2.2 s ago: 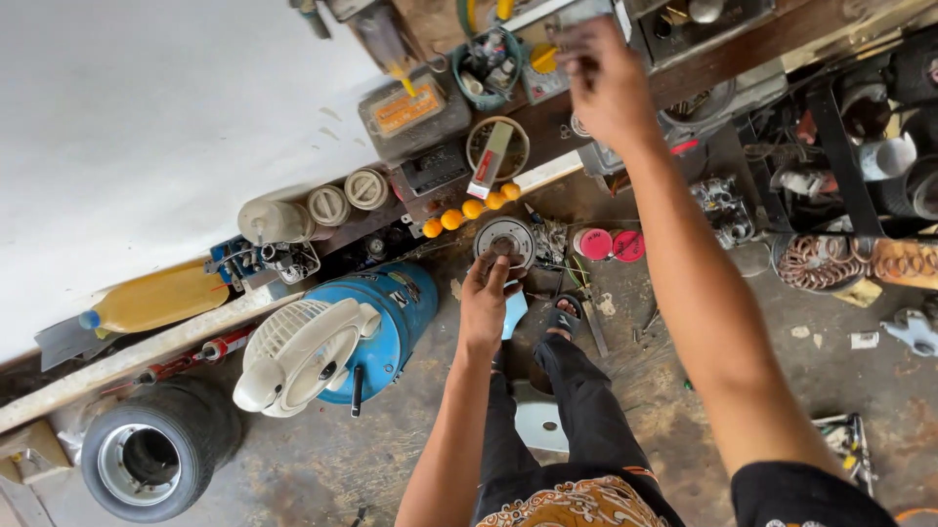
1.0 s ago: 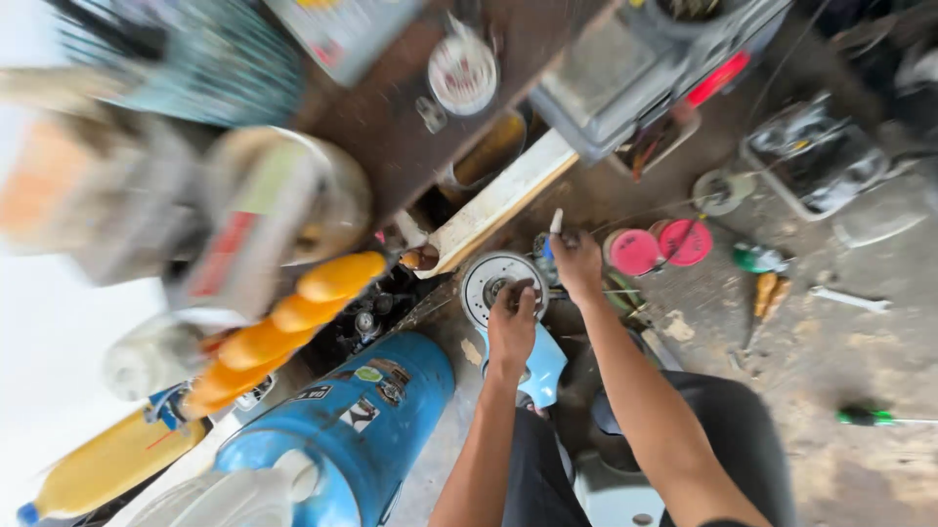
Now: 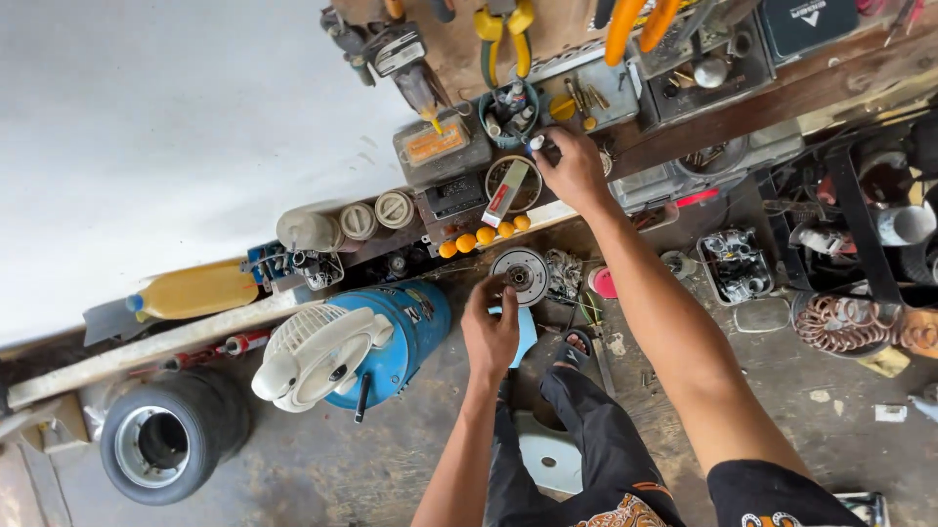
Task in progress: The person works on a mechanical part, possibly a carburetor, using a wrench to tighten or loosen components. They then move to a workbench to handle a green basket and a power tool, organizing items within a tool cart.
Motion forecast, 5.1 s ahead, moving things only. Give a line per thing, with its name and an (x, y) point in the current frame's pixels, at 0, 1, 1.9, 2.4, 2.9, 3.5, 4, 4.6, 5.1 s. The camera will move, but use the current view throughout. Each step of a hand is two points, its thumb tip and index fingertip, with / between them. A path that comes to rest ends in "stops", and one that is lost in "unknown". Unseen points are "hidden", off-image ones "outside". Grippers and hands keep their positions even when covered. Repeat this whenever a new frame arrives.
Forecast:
left hand: (509, 285)/(504, 273) (484, 203)/(463, 187) (516, 271)/(525, 274) (480, 416)/(592, 401) (496, 437)/(523, 432) (495, 436)/(515, 436) (513, 436)/(530, 437) (585, 457)/(598, 459) outside/(766, 519)
right hand: (534, 151)/(538, 134) (534, 152)/(538, 135) (598, 260)/(590, 249) (604, 404)/(609, 354) (580, 474)/(576, 455) (551, 514)/(546, 493) outside/(554, 510) outside outside

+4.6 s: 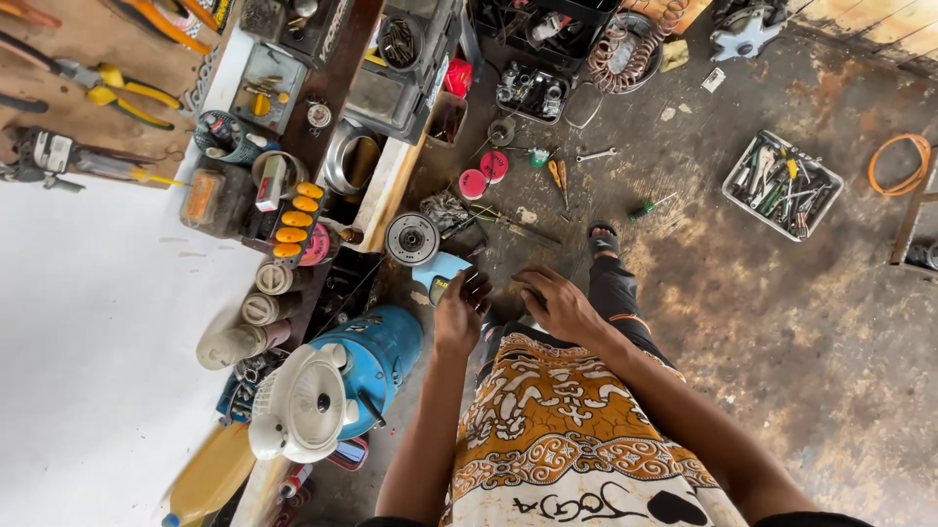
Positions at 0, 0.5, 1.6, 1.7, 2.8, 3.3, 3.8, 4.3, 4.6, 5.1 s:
left hand: (460, 271)/(477, 267) (616, 201)/(618, 203) outside outside outside outside outside outside outside outside
right hand: (523, 290)/(513, 278) (714, 202)/(702, 190) outside outside outside outside outside outside outside outside

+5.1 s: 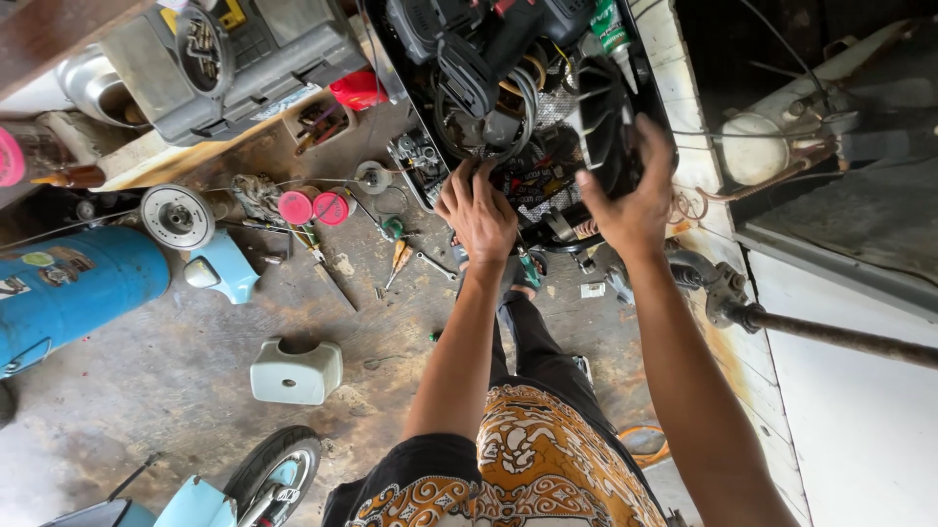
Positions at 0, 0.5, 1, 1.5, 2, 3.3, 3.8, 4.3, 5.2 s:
finned metal pulley disc: (604, 124) (577, 138) (607, 129) (703, 132) (692, 123) (700, 116) stops
left hand: (490, 191)/(493, 163) (493, 194)/(495, 165) (493, 196)/(495, 167) (490, 195)/(496, 166) (493, 189)/(498, 162) (582, 66)/(587, 59) (558, 89)/(571, 89) (580, 85)/(579, 79) (565, 72)/(569, 74)
right hand: (578, 174)/(640, 121) (548, 204)/(586, 130) (582, 194)/(635, 137) (713, 205)/(765, 166) (681, 192)/(741, 159) (677, 191)/(728, 156) (679, 187)/(726, 149) (675, 185)/(724, 150) (682, 181)/(723, 145)

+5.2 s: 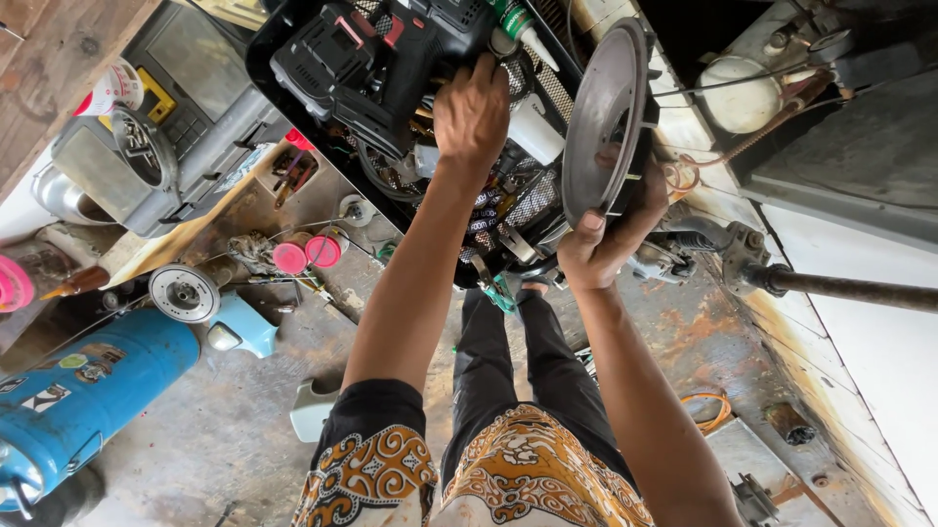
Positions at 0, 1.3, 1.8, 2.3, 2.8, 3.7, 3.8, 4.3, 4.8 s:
finned metal pulley disc: (607, 124) (597, 126) (592, 126) (592, 130) (591, 128) (575, 128) (573, 128) (574, 127) (583, 129)
left hand: (485, 82)/(491, 82) (491, 101)/(489, 90) (493, 92)/(503, 91) (527, 84)/(507, 64) (505, 79)/(508, 74) (480, 174)/(486, 164) (475, 167)/(483, 157) (501, 108)/(505, 103) (465, 153)/(463, 151)
right hand: (591, 218)/(636, 159) (583, 220)/(631, 161) (576, 221)/(628, 164) (575, 222)/(627, 165) (576, 223)/(625, 166) (562, 226)/(610, 162) (564, 226)/(610, 163) (566, 229)/(606, 167) (571, 222)/(618, 160)

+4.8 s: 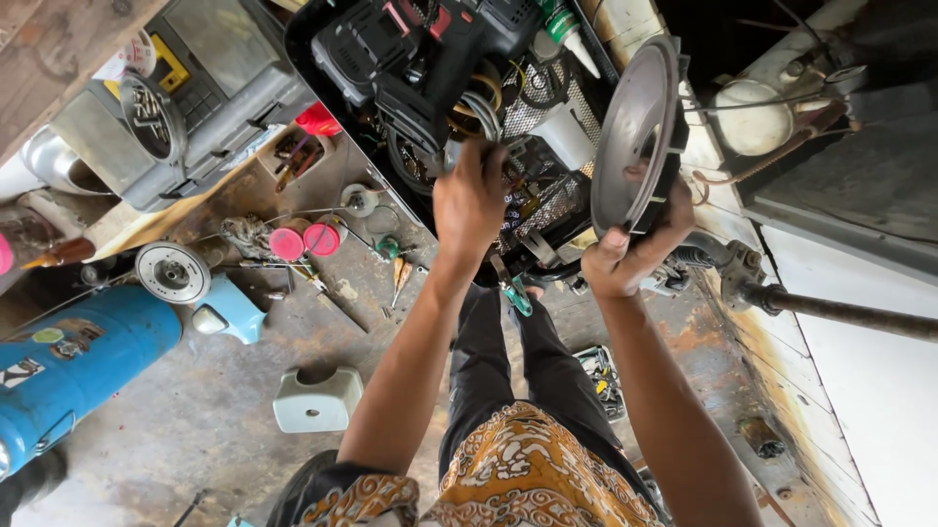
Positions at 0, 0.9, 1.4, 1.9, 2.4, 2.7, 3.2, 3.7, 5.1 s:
finned metal pulley disc: (639, 139) (599, 151) (567, 170) (545, 193) (506, 213) (509, 217) (513, 214) (483, 229) (483, 190)
dark printed plastic packet: (513, 208) (513, 208) (513, 208) (513, 208) (496, 207) (459, 200) (465, 230) (491, 218) hidden
left hand: (504, 152)/(502, 150) (453, 188)/(455, 188) (469, 199)/(485, 179) (480, 208)/(491, 203) (484, 193)/(488, 184) (435, 182)/(450, 165) (448, 228)/(456, 214) (502, 246)/(505, 220) (479, 214)/(484, 200)
right hand: (620, 229)/(669, 172) (605, 232)/(654, 170) (594, 237)/(642, 176) (565, 229)/(629, 174) (531, 235)/(566, 174) (531, 230)/(574, 165) (532, 223)/(585, 158) (511, 235)/(548, 162) (540, 227)/(531, 150)

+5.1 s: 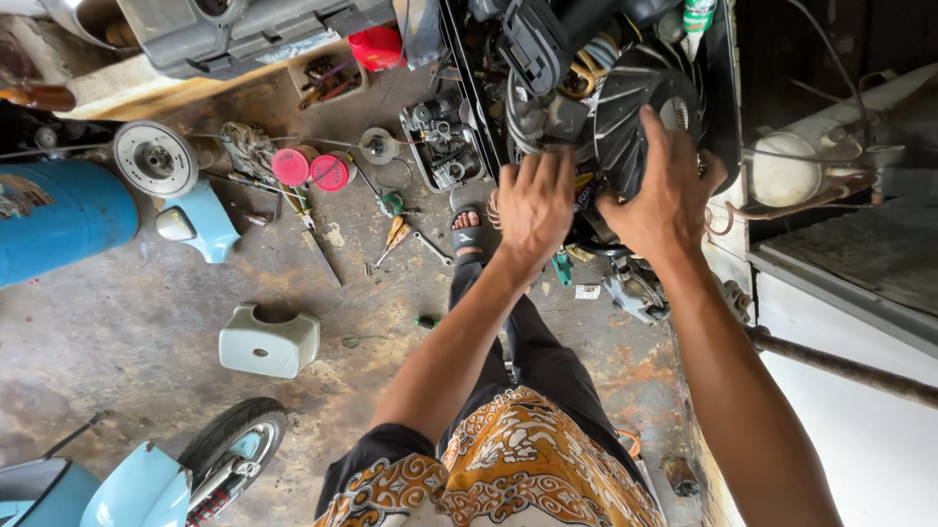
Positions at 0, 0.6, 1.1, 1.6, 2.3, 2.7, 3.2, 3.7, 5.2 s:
finned metal pulley disc: (642, 114) (652, 110) (661, 109) (645, 85) stops
cordless impact wrench: (564, 32) (564, 32) (564, 32) outside outside outside outside outside outside
left hand: (560, 168)/(567, 157) (587, 176)/(599, 162) (511, 103)/(503, 77) (511, 98)/(497, 72) (505, 111)/(508, 81) (502, 109)/(508, 78) (503, 109)/(504, 66) (537, 105)/(514, 99) (527, 117)/(511, 77)
right hand: (613, 199)/(647, 113) (622, 193)/(660, 105) (602, 171)/(661, 99) (527, 76)/(559, 14) outside (732, 29)/(745, 4) (669, 3)/outside (561, 72)/(586, 42) outside

